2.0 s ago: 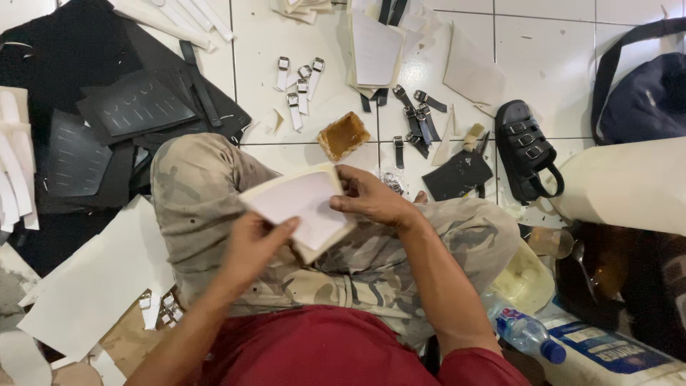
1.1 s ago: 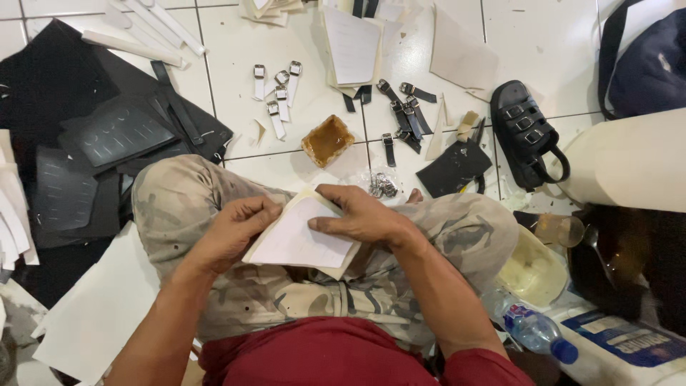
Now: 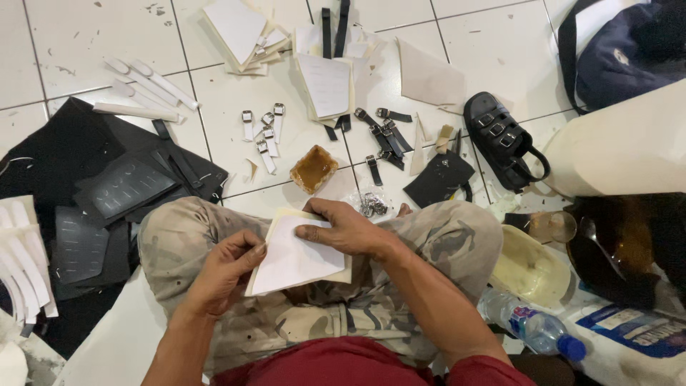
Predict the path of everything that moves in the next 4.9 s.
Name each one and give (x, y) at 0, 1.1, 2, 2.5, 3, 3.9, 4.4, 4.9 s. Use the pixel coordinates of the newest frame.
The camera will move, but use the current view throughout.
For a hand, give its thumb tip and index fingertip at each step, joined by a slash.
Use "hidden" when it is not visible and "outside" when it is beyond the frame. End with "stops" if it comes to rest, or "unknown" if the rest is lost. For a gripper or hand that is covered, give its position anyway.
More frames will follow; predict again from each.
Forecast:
white leather panel with cream backing: (297, 255) (290, 220) (293, 282) (302, 274) (297, 246) (297, 240) (302, 253) (301, 256)
long black leather strap: (177, 153) (177, 153) (177, 153) (177, 153) (166, 141) (205, 154) (240, 171) (240, 174)
left hand: (264, 247)/(264, 252) (277, 219)/(283, 227) (270, 260)/(269, 260) (277, 242)/(280, 236) (187, 157)/(159, 150) (229, 168)/(227, 159) (254, 190)/(258, 188) (261, 194)/(259, 186)
right hand: (297, 230)/(303, 222) (286, 222)/(281, 226) (290, 269)/(270, 238) (289, 254)/(279, 239) (293, 231)/(295, 226) (298, 217)/(293, 209) (298, 231)/(295, 218) (295, 233)/(296, 219)

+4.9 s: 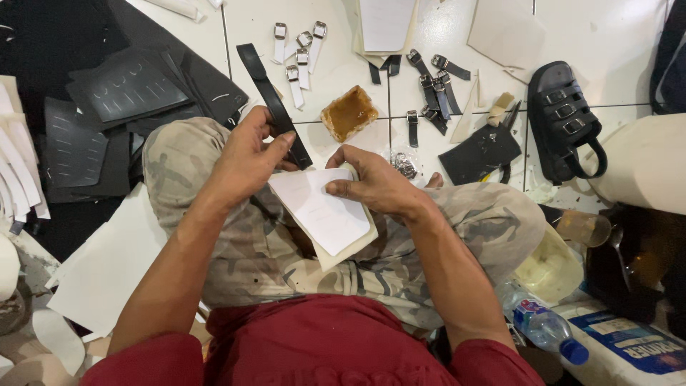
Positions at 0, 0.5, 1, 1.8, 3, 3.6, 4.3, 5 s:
white leather panel with cream backing: (326, 213) (329, 215) (331, 218) (335, 210) (334, 183) stops
long black leather strap: (273, 105) (272, 109) (277, 110) (267, 103) (273, 74) (279, 77) stops
left hand: (292, 134)/(290, 123) (289, 140)/(286, 129) (289, 132)/(279, 127) (284, 134)/(276, 131) (293, 115)/(290, 104) (299, 121)/(297, 109) stops
right hand: (325, 188)/(326, 170) (322, 191)/(325, 171) (319, 194)/(321, 173) (324, 195)/(327, 184) (333, 161)/(340, 141) stops

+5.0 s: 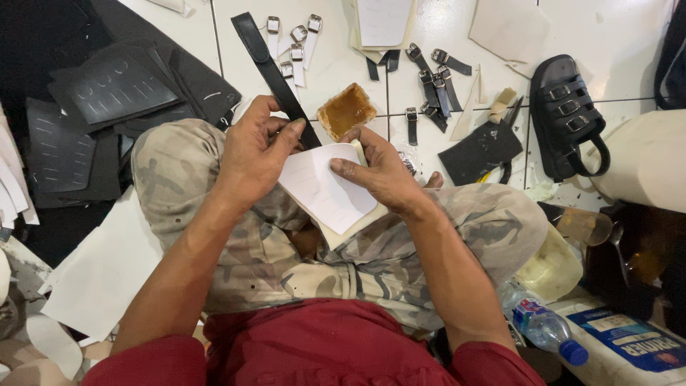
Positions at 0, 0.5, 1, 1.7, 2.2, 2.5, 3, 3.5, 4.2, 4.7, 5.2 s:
white leather panel with cream backing: (331, 191) (332, 190) (333, 189) (344, 200) (347, 201) (354, 195) (380, 160) (445, 99) (442, 87) (382, 130) (372, 131)
long black leather strap: (275, 80) (276, 82) (286, 91) (297, 90) (312, 94) (339, 103) (360, 48) (477, 37) (495, 22) (396, 51) (397, 56)
white marked panel with attached black strap: (384, 20) (384, 20) (384, 20) (384, 20) (384, 20) (384, 20) (384, 20) (384, 20) (396, 26) (380, 79) (377, 82)
left hand: (296, 122)/(294, 109) (299, 123)/(296, 108) (320, 160)/(300, 109) (322, 165)/(316, 116) (330, 172)/(328, 132) (345, 182)/(348, 142) (372, 128)/(377, 79) outside (384, 31)/(372, 9) (376, 117)/(372, 60) (350, 129)/(346, 83)
right hand: (329, 167)/(335, 147) (325, 165)/(334, 146) (328, 166)/(335, 146) (377, 131)/(340, 151) (357, 142)/(340, 141) (349, 147)/(348, 140) (384, 135)/(387, 104) (479, 85)/(487, 72) (480, 83)/(503, 59) (415, 110)/(432, 106) (410, 111)/(423, 112)

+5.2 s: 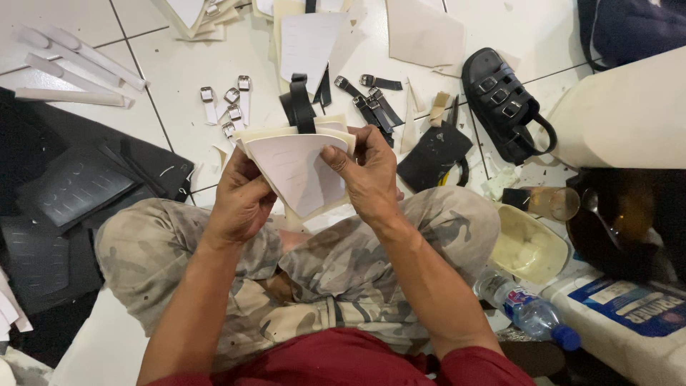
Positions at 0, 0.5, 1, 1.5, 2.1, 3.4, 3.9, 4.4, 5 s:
white leather panel with cream backing: (300, 175) (298, 178) (298, 176) (302, 177) (287, 183) (288, 181) (286, 183) (286, 187) (284, 219)
long black leather strap: (302, 104) (294, 111) (294, 113) (294, 111) (285, 121) (275, 120) (275, 122) (275, 127) (247, 154)
white marked panel with attached black strap: (295, 129) (293, 135) (292, 136) (276, 143) (282, 147) (284, 145) (282, 146) (281, 149) hidden
left hand: (282, 177)/(268, 137) (274, 182)/(262, 141) (276, 185)/(263, 140) (275, 183)/(226, 132) (251, 166)/(239, 144) (244, 166)/(233, 153) (243, 168)/(231, 153) (244, 172)/(233, 157) (260, 205)/(270, 151)
right hand: (323, 151)/(342, 146) (320, 160)/(344, 152) (319, 155)/(343, 128) (324, 155)/(348, 134) (313, 169)/(334, 145) (321, 158)/(336, 155) (323, 157)/(336, 157) (314, 164)/(317, 144) (296, 182)/(296, 176)

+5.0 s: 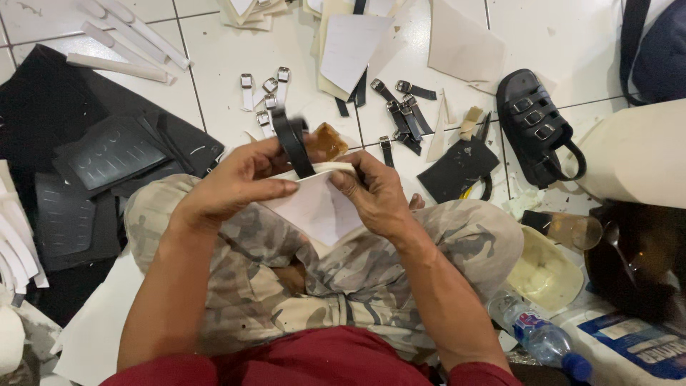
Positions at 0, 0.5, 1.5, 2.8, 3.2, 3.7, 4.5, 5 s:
white leather panel with cream backing: (317, 209) (313, 213) (326, 216) (386, 132) (392, 137) hidden hidden hidden
long black leather strap: (292, 142) (272, 107) (293, 116) (419, 77) (384, 90) hidden hidden hidden
white marked panel with attached black strap: hidden hidden hidden (299, 170) (320, 154) (347, 162) (360, 46) (353, 29)
left hand: (299, 192)/(315, 141) (287, 149)/(287, 106) (319, 182)/(319, 169) (267, 125)/(268, 123) (272, 107)/(271, 87) (326, 121)/(310, 115) (369, 16)/(361, 4) (324, 41)/(298, 13)
right hand: (332, 175)/(333, 169) (329, 174)/(328, 172) (319, 179)/(322, 176) (409, 123)/(416, 106) (376, 141)/(382, 114) (405, 133)/(376, 115) (429, 111)/(413, 99) (404, 113)/(394, 103)

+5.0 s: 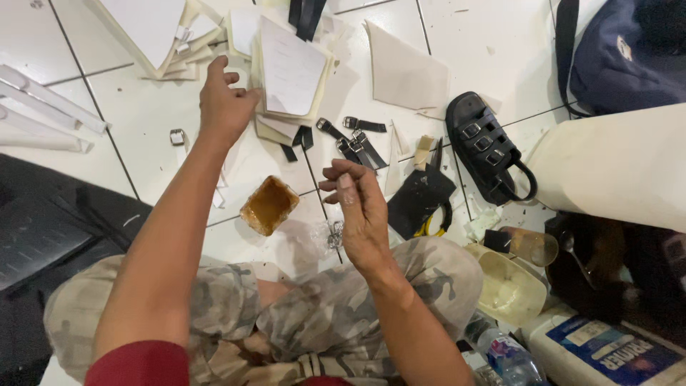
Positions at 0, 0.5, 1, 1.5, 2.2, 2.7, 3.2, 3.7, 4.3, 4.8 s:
black leather panel with slit markings: (27, 238) (27, 238) (27, 238) (27, 238) (32, 235) (31, 233) (146, 256) (243, 306) (270, 310) (261, 308)
left hand: (257, 89)/(224, 59) (147, 214)/(133, 193) (81, 318)/(54, 300) (88, 324)/(40, 316) (35, 257)/outside (25, 260)/outside (143, 304)/(155, 282) (200, 282)/(209, 271) (240, 290)/(240, 274) (223, 245)/(231, 233)
right hand: (346, 180)/(335, 165) (298, 202)/(305, 187) (279, 224)/(281, 209) (219, 313)/(221, 280) (244, 274)/(248, 249) (245, 268)/(259, 265) (220, 310)/(220, 259) (243, 310)/(240, 292) (232, 324)/(229, 285) (228, 297)/(240, 278)

